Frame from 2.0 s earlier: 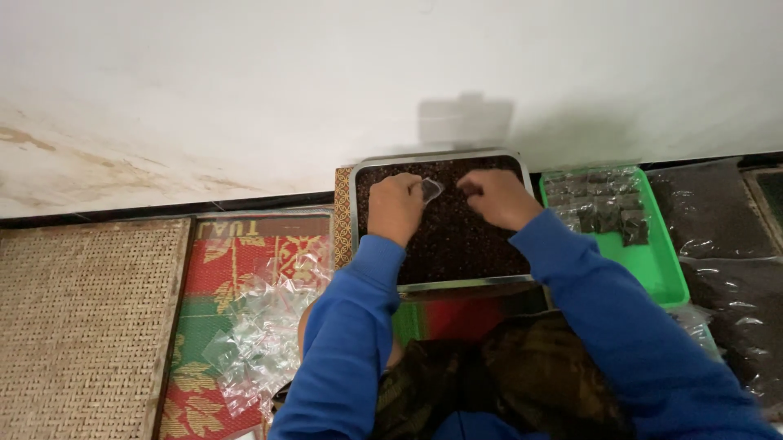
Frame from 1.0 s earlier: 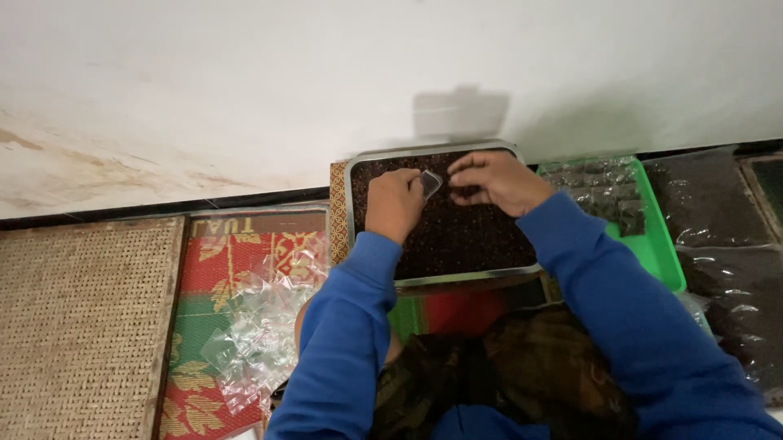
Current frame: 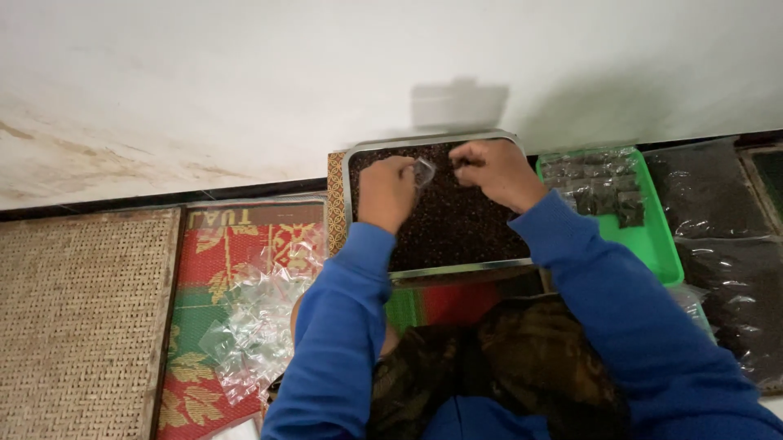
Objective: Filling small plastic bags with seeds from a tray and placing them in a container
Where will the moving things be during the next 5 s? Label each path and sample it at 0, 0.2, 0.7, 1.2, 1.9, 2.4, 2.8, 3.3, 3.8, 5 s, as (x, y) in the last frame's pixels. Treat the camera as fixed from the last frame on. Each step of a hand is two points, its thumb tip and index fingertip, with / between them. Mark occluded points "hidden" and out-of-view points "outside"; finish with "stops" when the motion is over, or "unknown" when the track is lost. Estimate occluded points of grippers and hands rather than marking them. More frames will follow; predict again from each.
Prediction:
small clear plastic bag: (422, 174) (406, 172) (411, 177) (437, 186) (428, 188) (426, 191) (433, 171) (430, 177) (434, 173) (427, 158)
left hand: (407, 165)/(413, 160) (393, 162)/(399, 156) (399, 169)/(406, 163) (429, 174)/(434, 170) (418, 176)/(424, 170) (415, 173)/(431, 163) (443, 159)/(438, 149) (424, 155)/(429, 162) (425, 152)/(427, 163) (422, 151)/(420, 156)
right hand: (461, 172)/(453, 155) (447, 218)/(450, 193) (451, 205)/(449, 200) (436, 174)/(436, 166) (460, 168)/(452, 152) (439, 178)/(429, 173) (447, 153)/(443, 154) (440, 150)/(441, 153) (447, 149)/(449, 154) (448, 147)/(451, 154)

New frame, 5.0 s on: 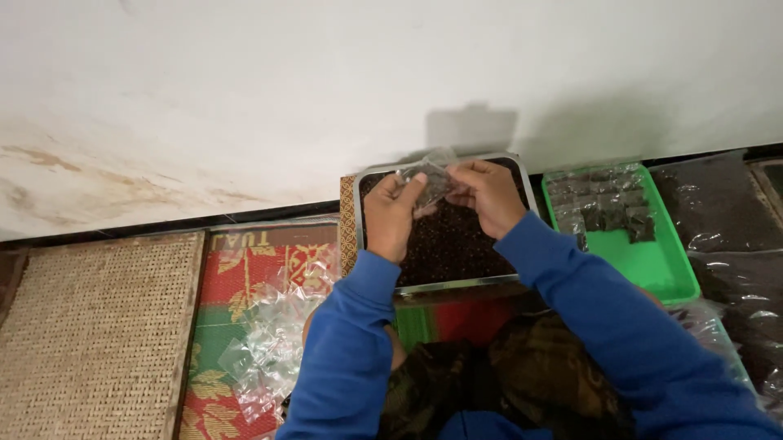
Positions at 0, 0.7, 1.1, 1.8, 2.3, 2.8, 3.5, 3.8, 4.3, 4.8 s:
small clear plastic bag: (429, 180) (433, 183) (426, 185) (581, 175) (612, 238) (595, 217) (594, 225) stops
left hand: (424, 173)/(422, 178) (430, 178)/(426, 190) (413, 175)/(422, 187) (383, 187)/(387, 185) (380, 202)/(383, 201) (367, 207)/(371, 202) (263, 203)/(268, 200) (334, 314)/(313, 303) (352, 339)/(348, 335) (290, 331)/(298, 330)
right hand: (449, 169)/(452, 175) (447, 177)/(448, 182) (444, 176)/(444, 181) (606, 162)/(614, 171) (621, 237)/(626, 238) (602, 219)/(606, 218) (612, 156)/(612, 152) (487, 197)/(478, 186) (483, 224)/(475, 216) (463, 224)/(455, 217)

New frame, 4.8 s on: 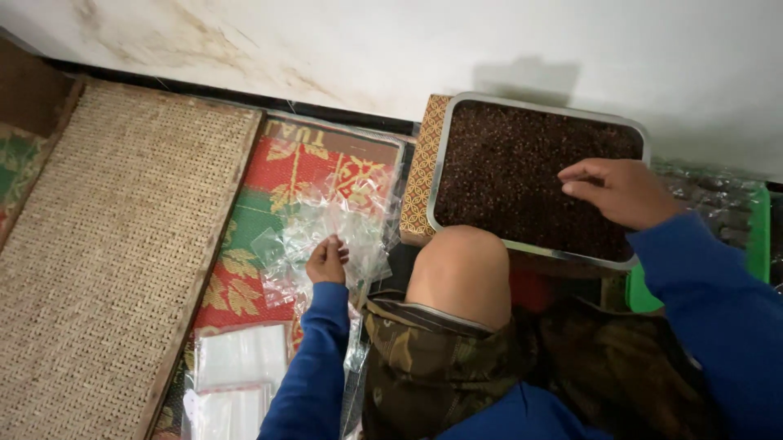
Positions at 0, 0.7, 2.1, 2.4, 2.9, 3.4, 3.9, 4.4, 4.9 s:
small clear plastic bag: (334, 230) (541, 135) (554, 136) (556, 127) (554, 129) (565, 135) (573, 137) (561, 145) (540, 148)
left hand: (331, 238)/(338, 239) (528, 135)/(530, 126) (546, 148)/(550, 147) (551, 157)/(552, 157) (551, 147)/(555, 149) (557, 149)/(558, 162) (557, 161)/(552, 155) (550, 157)/(566, 141) (523, 139)/(528, 132)
right hand: (570, 186)/(560, 176) (551, 146)/(543, 141) (561, 148)/(554, 144) (569, 145)/(559, 146) (573, 151)/(558, 143) (584, 145)/(566, 149) (574, 148)/(564, 154) (569, 157)/(567, 155) (574, 177)/(585, 170)

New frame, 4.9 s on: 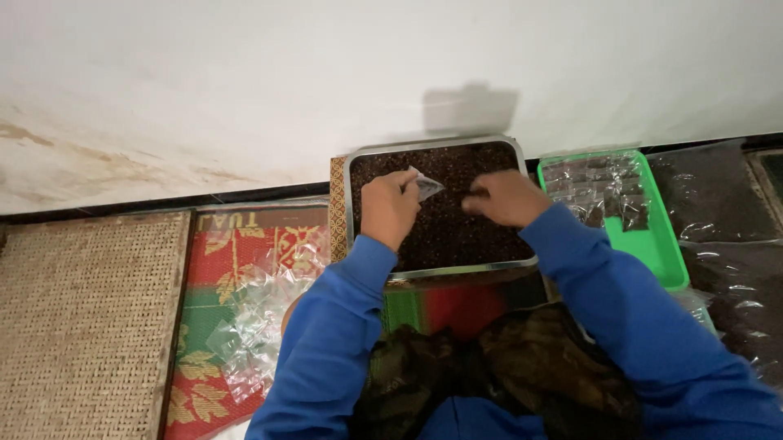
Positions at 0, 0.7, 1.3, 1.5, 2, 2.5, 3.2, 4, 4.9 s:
small clear plastic bag: (426, 186) (418, 178) (431, 184) (429, 181) (424, 178) (423, 178) (434, 186) (413, 174) (430, 192)
left hand: (407, 183)/(412, 175) (405, 177)/(406, 167) (426, 177)/(430, 170) (422, 178)/(425, 172) (408, 171)/(412, 162) (412, 176)/(417, 166) (421, 179)/(425, 172) (404, 168)/(409, 158) (421, 186)/(428, 177)
right hand: (462, 202)/(474, 191) (449, 213)/(447, 200) (430, 173)/(433, 159) (446, 167)/(427, 153) (434, 227)/(441, 190) (452, 205)/(448, 198) (452, 171)/(431, 155) (439, 238)/(439, 209) (444, 173)/(431, 163)

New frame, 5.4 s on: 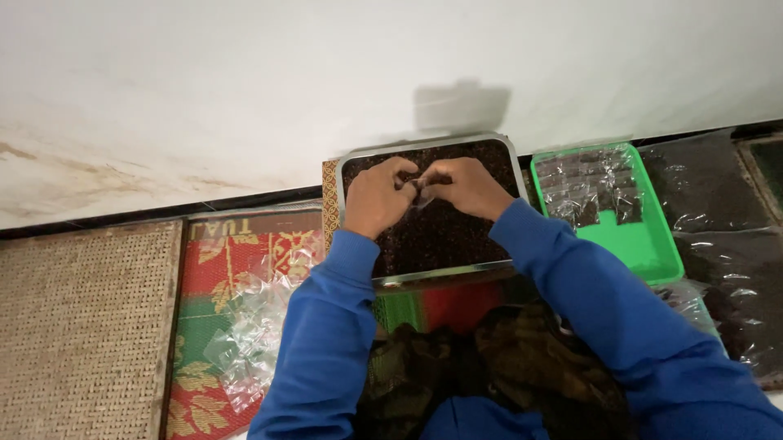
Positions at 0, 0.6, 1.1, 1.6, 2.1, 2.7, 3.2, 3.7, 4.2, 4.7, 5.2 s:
small clear plastic bag: (421, 194) (425, 170) (422, 187) (429, 173) (427, 183) (611, 177) (619, 234) (603, 214) (599, 214) (570, 200) hidden
left hand: (408, 185)/(416, 169) (418, 159)/(421, 159) (432, 164)/(428, 165) (428, 167)/(427, 164) (422, 164)/(424, 163) (350, 174)/(353, 174) (373, 197)/(375, 186) (363, 234)/(366, 225) (292, 327)/(304, 320) (297, 326)/(311, 312) (314, 373)/(316, 368)
right hand: (422, 185)/(419, 183) (440, 157)/(440, 151) (432, 157)/(430, 154) (439, 149)/(438, 153) (429, 167)/(429, 166) (621, 170)/(628, 168) (630, 248)/(635, 240) (600, 225)/(610, 218) (596, 227)/(606, 224) (585, 211)/(589, 208) (463, 213)/(456, 199)

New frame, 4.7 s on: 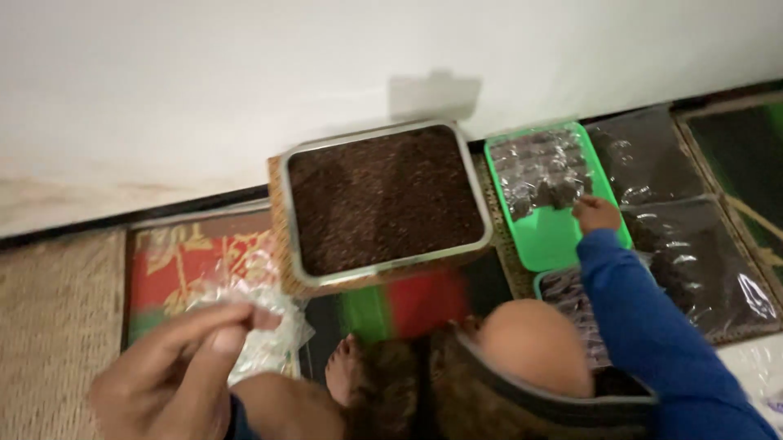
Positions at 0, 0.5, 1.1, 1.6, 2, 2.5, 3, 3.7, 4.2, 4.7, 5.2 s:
small clear plastic bag: hidden hidden hidden hidden hidden (228, 300) (226, 219) (368, 159) (348, 165) (347, 160) (359, 169)
left hand: (237, 324)/(255, 309) (291, 359)/(294, 354) (298, 342)/(270, 330) (294, 310)/(280, 299) (266, 317)/(271, 312) (223, 297)/(227, 300) (234, 224)/(224, 219) (367, 162)/(375, 173) (352, 171)/(357, 190) (358, 172)/(354, 177) (351, 170)/(347, 170)
right hand: (574, 203)/(578, 199) (439, 204)/(433, 189) (424, 218)/(419, 201) (427, 221)/(423, 208) (432, 214)/(425, 199) (433, 199)/(424, 185) (373, 183)/(372, 169) (379, 156)/(378, 158) (359, 164)/(358, 174) (343, 169)/(353, 173) (369, 170)/(367, 166)

